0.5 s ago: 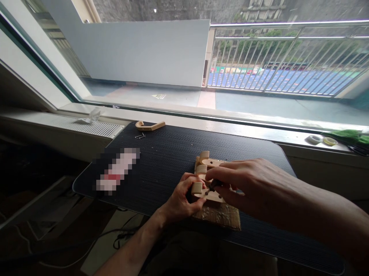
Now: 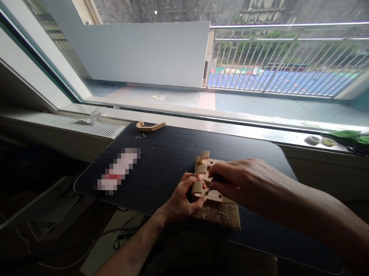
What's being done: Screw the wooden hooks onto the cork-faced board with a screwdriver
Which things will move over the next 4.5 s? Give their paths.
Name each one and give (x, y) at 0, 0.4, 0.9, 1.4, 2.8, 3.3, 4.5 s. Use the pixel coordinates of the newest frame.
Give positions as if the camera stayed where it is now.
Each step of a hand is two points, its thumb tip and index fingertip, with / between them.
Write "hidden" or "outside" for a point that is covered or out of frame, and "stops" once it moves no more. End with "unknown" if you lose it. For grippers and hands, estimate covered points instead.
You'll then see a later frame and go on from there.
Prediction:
black-handled screwdriver: (215, 179) (213, 183) (210, 188) (209, 195) (213, 186) (208, 181) (209, 183)
wooden hook: (211, 195) (205, 195) (205, 195) (198, 191) (205, 195) (209, 196) (209, 196)

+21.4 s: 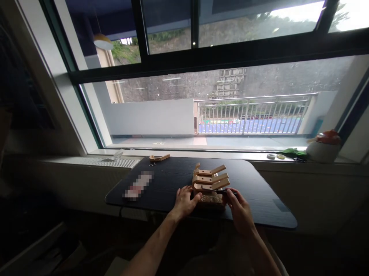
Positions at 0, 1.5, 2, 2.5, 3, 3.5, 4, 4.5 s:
cork-faced board with wooden hooks: (209, 192) (201, 218) (211, 220) (257, 224) stops
black-handled screwdriver: (226, 192) (214, 222) (245, 225) outside (294, 273) (294, 270) (299, 275) (298, 274)
wooden hook: (208, 187) (199, 224) (212, 228) (267, 266) (268, 260) (265, 253) (262, 251) (262, 252)
left hand: (200, 194)/(197, 189) (195, 234)/(184, 204) (209, 237)/(198, 209) (253, 252)/(228, 213) (244, 245)/(250, 220) (247, 250)/(255, 241) (243, 248)/(249, 243) (243, 251)/(249, 242)
right hand: (228, 190)/(225, 190) (208, 223)/(210, 217) (238, 224)/(241, 218) (304, 274)/(299, 269) (282, 268)/(280, 260) (284, 267)/(284, 259) (291, 274)/(291, 263) (290, 273)/(289, 262)

